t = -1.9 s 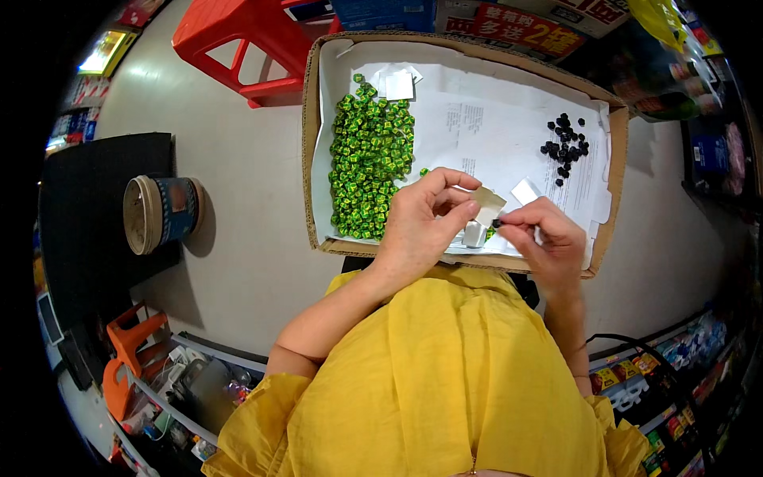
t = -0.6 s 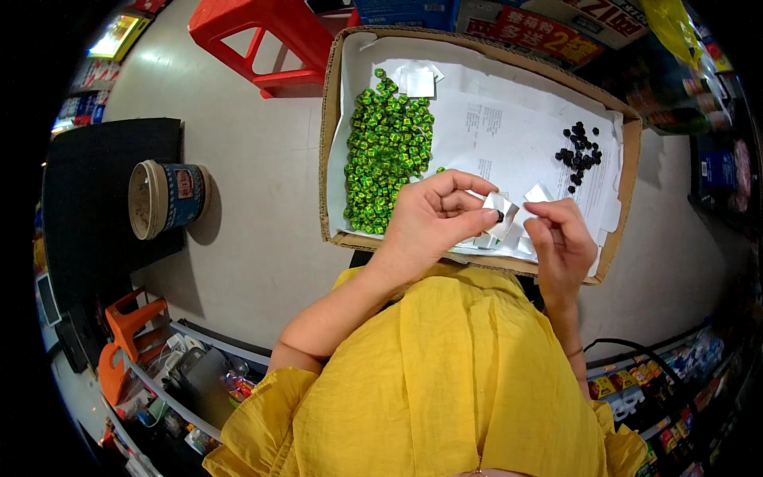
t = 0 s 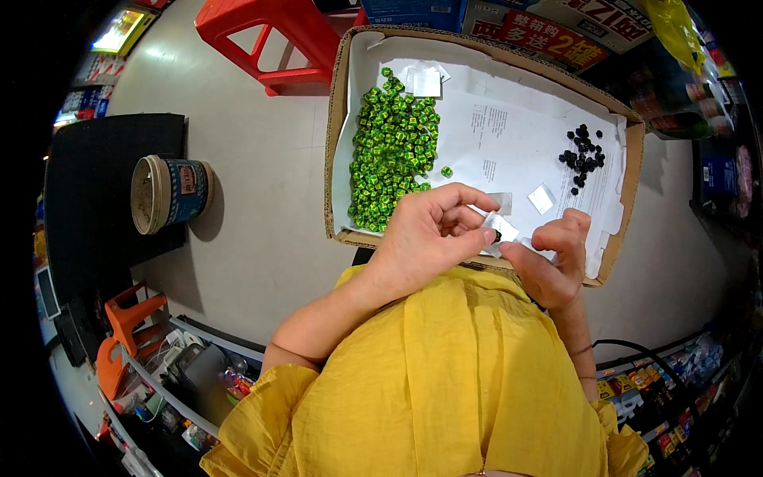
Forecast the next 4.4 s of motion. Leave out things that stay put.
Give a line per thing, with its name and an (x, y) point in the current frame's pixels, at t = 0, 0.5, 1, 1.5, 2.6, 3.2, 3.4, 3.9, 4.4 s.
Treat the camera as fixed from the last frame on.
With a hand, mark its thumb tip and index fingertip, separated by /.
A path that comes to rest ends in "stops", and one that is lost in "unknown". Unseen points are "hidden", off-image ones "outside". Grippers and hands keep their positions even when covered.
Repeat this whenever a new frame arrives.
green and silver foil wrapper: (501, 229) (511, 231) (493, 242) (490, 253) (507, 227) (500, 218) (503, 220) (499, 233) (500, 231)
left hand: (491, 237)/(493, 211) (493, 244)/(500, 210) (488, 250)/(490, 214) (484, 257)/(488, 219) (494, 238)/(492, 209) (491, 229)/(485, 189) (493, 234)/(493, 189) (489, 241)/(492, 202) (497, 248)/(493, 195)
right hand: (510, 255)/(508, 248) (508, 243)/(518, 219) (505, 248)/(503, 238) (505, 253)/(504, 243) (506, 240)/(514, 224) (507, 238)/(510, 221) (505, 247)/(504, 225) (520, 258)/(512, 240) (503, 242)/(511, 235)

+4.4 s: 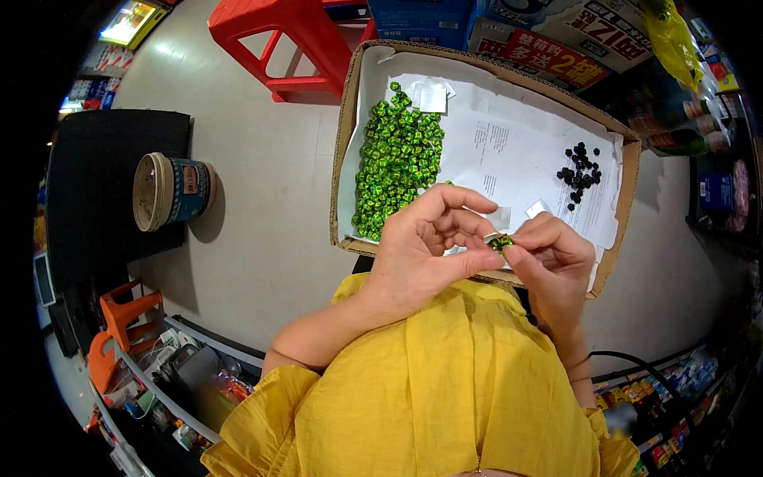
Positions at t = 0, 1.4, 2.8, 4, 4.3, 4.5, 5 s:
green and silver foil wrapper: (500, 242) (494, 252) (502, 242) (491, 244) (486, 248) (491, 259) (493, 262)
left hand: (496, 258)/(494, 208) (479, 263)/(482, 222) (489, 247)/(494, 236) (480, 249)/(476, 228) (478, 243)/(473, 221) (484, 254)/(475, 226) (478, 257)/(468, 218)
right hand: (502, 253)/(509, 246) (514, 264)/(528, 246) (501, 249)/(507, 239) (489, 258)/(497, 237) (479, 261)/(494, 240) (487, 273)/(500, 254) (488, 272)/(496, 248)

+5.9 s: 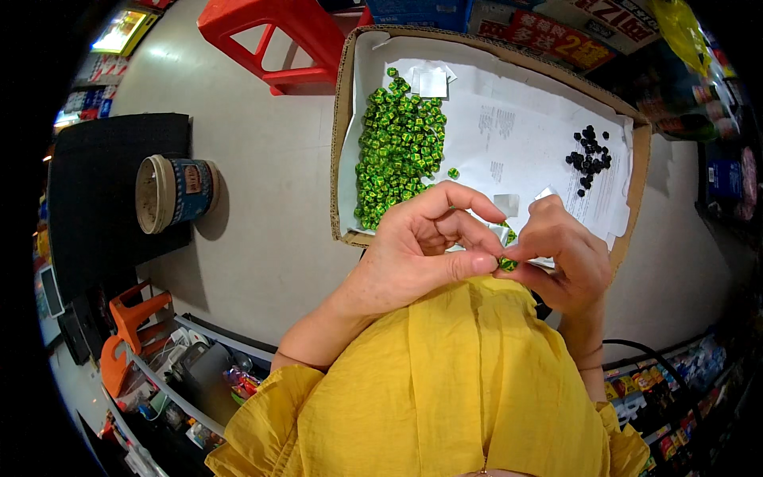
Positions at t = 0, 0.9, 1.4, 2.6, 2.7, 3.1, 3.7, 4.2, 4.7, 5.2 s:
green and silver foil wrapper: (507, 264) (499, 281) (495, 270) (490, 247) (492, 250) (487, 243) (500, 246) hidden hidden hidden
left hand: (493, 271)/(495, 216) (482, 277)/(484, 238) (488, 270)/(470, 225) (481, 241)/(475, 220) (483, 245)/(474, 224) (482, 243)/(471, 226) (490, 252)/(478, 212) (495, 260)/(488, 217) (421, 168)/(433, 146) (506, 217)/(519, 202)
right hand: (501, 274)/(518, 253) (512, 292)/(515, 267) (499, 282)/(510, 266) (495, 259)/(505, 242) (498, 258)/(507, 244) (493, 256)/(501, 248) (500, 254)/(513, 238) (497, 271)/(502, 236) (585, 204)/(588, 206) (579, 203)/(585, 199)

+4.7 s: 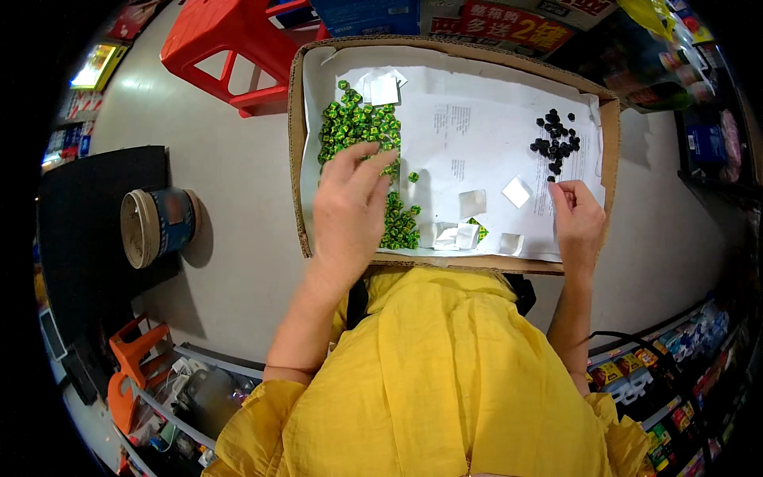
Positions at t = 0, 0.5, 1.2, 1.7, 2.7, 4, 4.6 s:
small black pellet: (551, 179) (551, 182) (535, 206) (458, 222) (444, 238) (491, 229) (485, 216)
green and silver foil wrapper: (516, 192) (516, 192) (518, 201) (467, 201) (452, 217) (451, 225) (452, 235)
left hand: (380, 176)/(388, 152) (473, 213)/(484, 197) (508, 206)/(508, 188) (470, 206)/(454, 179) (453, 218)/(424, 193) (432, 236)/(419, 224) (435, 240)/(415, 234)
right hand: (557, 189)/(561, 191) (552, 189)/(558, 184) (531, 215)/(538, 199) (476, 235)/(481, 219) (466, 250)/(472, 234) (498, 240)/(511, 221) (499, 224)/(510, 211)

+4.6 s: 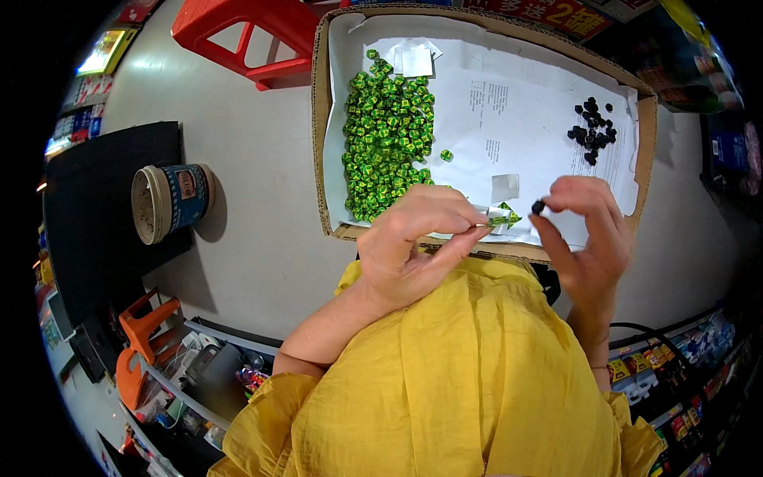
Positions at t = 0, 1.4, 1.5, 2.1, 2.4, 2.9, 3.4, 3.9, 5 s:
small black pellet: (538, 207) (499, 218) (495, 212) (494, 209) (492, 208) (491, 210) (494, 224) (498, 223) (488, 231)
green and silver foil wrapper: (494, 223) (491, 201) (490, 201) (490, 200) (492, 199) (492, 201) (501, 218) (506, 218) (493, 229)
left hand: (470, 226)/(453, 219) (480, 199)/(472, 165) (481, 200)/(472, 165) unknown
right hand: (536, 214)/(551, 201) (506, 234)/(521, 218) (503, 228)/(515, 213) (497, 224)/(511, 210) (497, 221)/(514, 212) (496, 225)/(511, 215) (509, 247)/(506, 241) (497, 233)/(523, 215) (497, 243)/(507, 229)

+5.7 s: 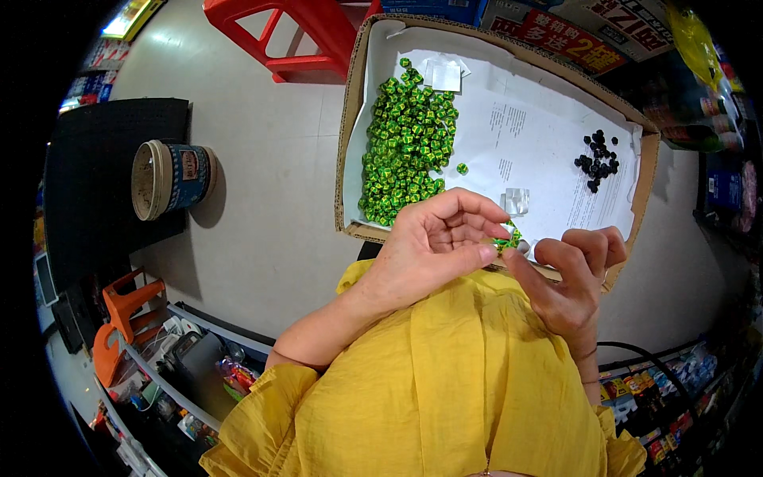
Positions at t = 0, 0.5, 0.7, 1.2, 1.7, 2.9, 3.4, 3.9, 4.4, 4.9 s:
green and silver foil wrapper: (508, 244) (507, 240) (511, 240) (518, 227) (521, 232) (512, 217) (508, 226) (500, 236) (503, 239) (504, 244)
left hand: (496, 253)/(500, 216) (493, 247)/(487, 207) (494, 253)/(490, 215) (496, 240)/(489, 200) (506, 249)/(498, 195) (510, 249)/(497, 181) (490, 240)/(490, 222) (486, 249)/(487, 228) (494, 255)/(491, 230) (494, 256)/(494, 238)
right hand: (523, 272)/(515, 263) (519, 248)/(528, 230) (515, 255)/(521, 244) (517, 240)/(523, 228) (521, 240)/(535, 231) (516, 226)/(527, 224) (510, 235)/(514, 217) (505, 246)/(505, 223) (506, 245)/(505, 220) (515, 247)/(516, 228)

